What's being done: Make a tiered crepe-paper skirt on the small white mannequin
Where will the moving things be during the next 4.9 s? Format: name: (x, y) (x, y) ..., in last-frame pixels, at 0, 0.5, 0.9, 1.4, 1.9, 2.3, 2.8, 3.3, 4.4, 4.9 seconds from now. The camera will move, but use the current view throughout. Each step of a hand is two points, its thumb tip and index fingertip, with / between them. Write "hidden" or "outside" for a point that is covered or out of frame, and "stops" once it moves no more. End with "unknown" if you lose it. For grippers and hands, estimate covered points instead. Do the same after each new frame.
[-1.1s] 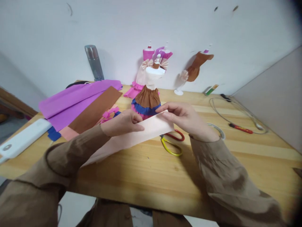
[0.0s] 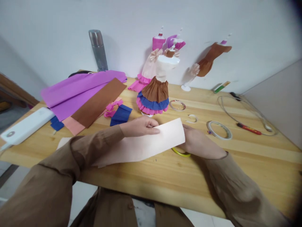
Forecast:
pale pink crepe paper strip: (125, 150) (133, 162) (135, 163) (140, 154) (133, 126) (136, 129) (129, 126) (126, 123) (126, 127) (129, 130)
scissors with red and yellow handles: (179, 150) (194, 133) (178, 148) (198, 138) (182, 136) (194, 136) (212, 146) (221, 176) (164, 150) (168, 145)
left hand: (162, 134)/(150, 134) (163, 150)/(161, 147) (167, 151)/(163, 148) (122, 144)/(119, 142) (144, 151)/(146, 151) (163, 152)/(172, 163) (160, 145)/(162, 150) (156, 144)/(162, 150) (164, 155)/(164, 150) (165, 159)/(165, 149)
right hand: (175, 139)/(171, 135) (196, 133)/(193, 124) (174, 151)/(176, 145) (182, 143)/(185, 135) (165, 137)/(170, 129) (172, 137)/(168, 128) (190, 152)/(190, 141) (212, 179)/(197, 163) (158, 155)/(156, 147) (163, 147)/(162, 142)

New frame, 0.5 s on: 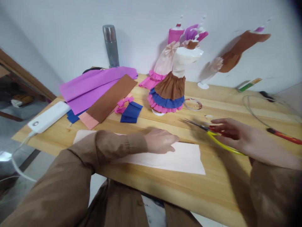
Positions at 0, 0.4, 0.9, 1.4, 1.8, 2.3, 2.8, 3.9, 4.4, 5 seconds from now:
pale pink crepe paper strip: (142, 158) (144, 160) (150, 151) (143, 123) (147, 126) (139, 123) (136, 120) (136, 123) (139, 127) (144, 129)
scissors with red and yellow handles: (215, 134) (198, 148) (225, 139) (210, 136) (231, 137) (254, 148) (256, 183) (189, 146) (191, 141) hidden
left hand: (173, 150)/(172, 146) (178, 151)/(174, 147) (132, 140)/(129, 138) (154, 149)/(156, 149) (176, 152)/(184, 164) (172, 144)/(174, 150) (167, 142)/(173, 149) (176, 155)/(176, 150) (176, 159)/(177, 149) (194, 190)/(169, 195)
right hand: (213, 135)/(210, 124) (187, 152)/(189, 145) (197, 144)/(200, 136) (177, 137)/(183, 129) (186, 137)/(181, 128) (206, 154)/(206, 142) (231, 186)/(214, 167) (169, 154)/(168, 145) (175, 147)/(174, 142) (190, 141)/(187, 135)

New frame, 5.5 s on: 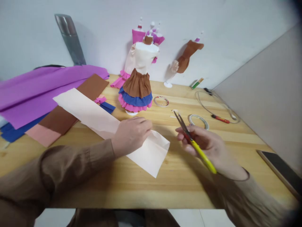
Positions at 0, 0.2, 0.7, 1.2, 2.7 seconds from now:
scissors with red and yellow handles: (194, 144) (204, 162) (188, 160) (185, 158) (191, 168)
left hand: (149, 128)/(146, 135) (148, 126)/(146, 130) (150, 129)/(151, 132) (150, 128)/(150, 133) (149, 158)/(149, 156)
right hand: (178, 146)/(175, 134) (191, 161)/(184, 146) (178, 161)/(172, 149) (175, 159)/(173, 149) (187, 164)/(180, 151)

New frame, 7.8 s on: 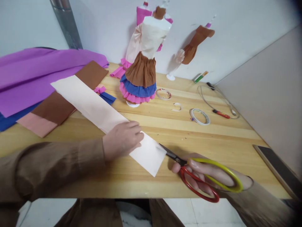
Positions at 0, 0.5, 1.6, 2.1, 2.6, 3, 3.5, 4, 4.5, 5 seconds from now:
pale pink crepe paper strip: (109, 120) (107, 117) (122, 126) (125, 110) (127, 100) (124, 96) (122, 97) (119, 103) (121, 94) (119, 99)
scissors with red and yellow handles: (193, 170) (197, 160) (182, 138) stops
left hand: (141, 142)/(138, 138) (139, 139)/(139, 140) (146, 110)/(147, 102) (128, 85)/(127, 92) (129, 64)/(128, 69) (132, 61)/(128, 70) (133, 65)/(129, 72) (113, 90)/(113, 94) (112, 74)/(107, 71) (114, 72)/(107, 74)
right hand: (193, 170)/(180, 184) (190, 149)/(176, 162) (166, 114)/(169, 116) (166, 82)/(168, 89) (163, 71)/(165, 76) (166, 67)/(168, 73) (170, 69)/(171, 73) (175, 88)/(175, 93) (165, 70)/(166, 74) (160, 80)/(165, 79)

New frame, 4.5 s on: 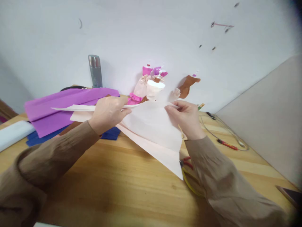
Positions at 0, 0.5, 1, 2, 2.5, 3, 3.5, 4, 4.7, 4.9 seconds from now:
pale pink crepe paper strip: (132, 123) (130, 127) (128, 128) (129, 134) (129, 132) (127, 127) (131, 139) (130, 140) (129, 138) (128, 137)
left hand: (126, 108)/(123, 105) (128, 107)/(123, 107) (126, 108)/(124, 107) (118, 121)/(117, 129) (122, 114)/(121, 115) (123, 110)/(129, 105) (126, 135)/(127, 134) (115, 135)/(120, 127) (97, 117)/(94, 117) (97, 116)/(95, 116)
right hand: (166, 108)/(167, 110) (163, 114)/(167, 113) (161, 116)/(167, 113) (168, 124)/(167, 123) (166, 112)/(170, 107) (165, 104)/(167, 103) (165, 123)/(168, 125) (175, 126)/(178, 125) (176, 139)/(175, 132) (174, 139)/(171, 137)

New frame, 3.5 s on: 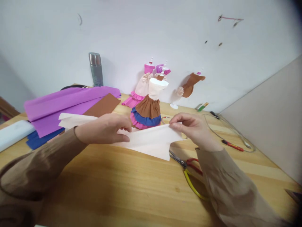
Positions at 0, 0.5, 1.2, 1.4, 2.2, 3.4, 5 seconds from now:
pale pink crepe paper strip: (132, 140) (131, 141) (130, 138) (129, 138) (129, 136) (120, 151) (118, 148)
left hand: (127, 135)/(128, 134) (115, 135)/(121, 127) (97, 117)/(94, 116) (97, 115)/(95, 116) (91, 109)/(88, 111) (82, 117)/(84, 113) (84, 117)/(80, 115)
right hand: (168, 124)/(171, 125) (179, 126)/(181, 125) (179, 140)/(178, 132) (176, 140)/(174, 138) (179, 137)/(179, 139) (165, 154)/(169, 159) (136, 208)/(135, 205)

